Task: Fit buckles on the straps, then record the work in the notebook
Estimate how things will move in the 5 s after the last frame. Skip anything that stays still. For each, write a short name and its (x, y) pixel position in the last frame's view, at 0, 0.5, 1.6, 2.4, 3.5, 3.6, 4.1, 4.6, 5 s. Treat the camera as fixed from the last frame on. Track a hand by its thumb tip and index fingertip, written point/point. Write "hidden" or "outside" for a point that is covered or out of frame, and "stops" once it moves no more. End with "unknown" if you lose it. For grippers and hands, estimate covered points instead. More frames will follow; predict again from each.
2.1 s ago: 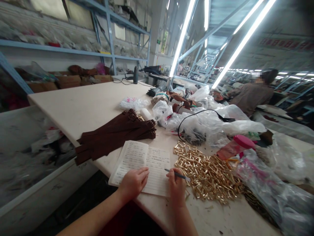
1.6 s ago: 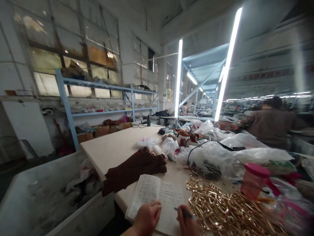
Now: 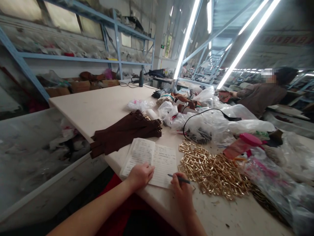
dark grey pen: (181, 180) (171, 172) (164, 168) (161, 165) (162, 165) (162, 165) (163, 164) (175, 166) (170, 167)
right hand: (175, 176)/(175, 177) (165, 169)/(166, 169) (160, 164)/(159, 165) (156, 163)/(156, 164) (158, 163)/(157, 163) (158, 162)/(157, 163) (159, 162)/(158, 164) (169, 163)/(169, 165) (165, 164)/(164, 165)

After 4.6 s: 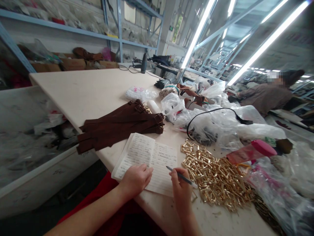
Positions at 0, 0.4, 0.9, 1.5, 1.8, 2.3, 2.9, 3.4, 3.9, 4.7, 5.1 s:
dark grey pen: (181, 176) (174, 176) (173, 175) (173, 175) (173, 174) (193, 160) (186, 160) (186, 161) (187, 161) (171, 176) (167, 179)
right hand: (174, 172)/(174, 172) (169, 172)/(167, 172) (167, 171)/(166, 171) (167, 170)/(165, 170) (166, 170)/(165, 170) (186, 156)/(184, 158) (179, 157)/(178, 158) (180, 157)/(178, 159) (180, 157)/(179, 159) (164, 172)/(163, 173) (160, 174)/(159, 174)

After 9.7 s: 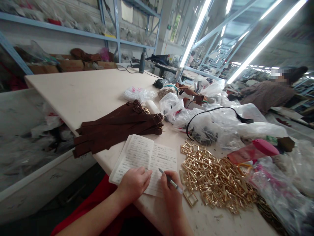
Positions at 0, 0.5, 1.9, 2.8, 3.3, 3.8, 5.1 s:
dark grey pen: (171, 182) (171, 181) (166, 175) (167, 175) stops

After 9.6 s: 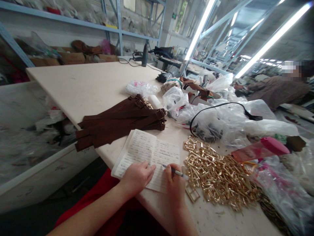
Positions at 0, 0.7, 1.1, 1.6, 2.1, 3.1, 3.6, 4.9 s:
dark grey pen: (176, 172) (177, 172) (177, 171) (178, 172) (180, 173) (180, 172) (181, 173) (184, 174)
right hand: (169, 167)/(168, 170) (171, 167)/(169, 169) (170, 166)/(169, 168) (172, 167)/(170, 169) (173, 167)/(171, 169) (174, 167)/(172, 169) (174, 167)/(172, 169) (177, 168)/(175, 170)

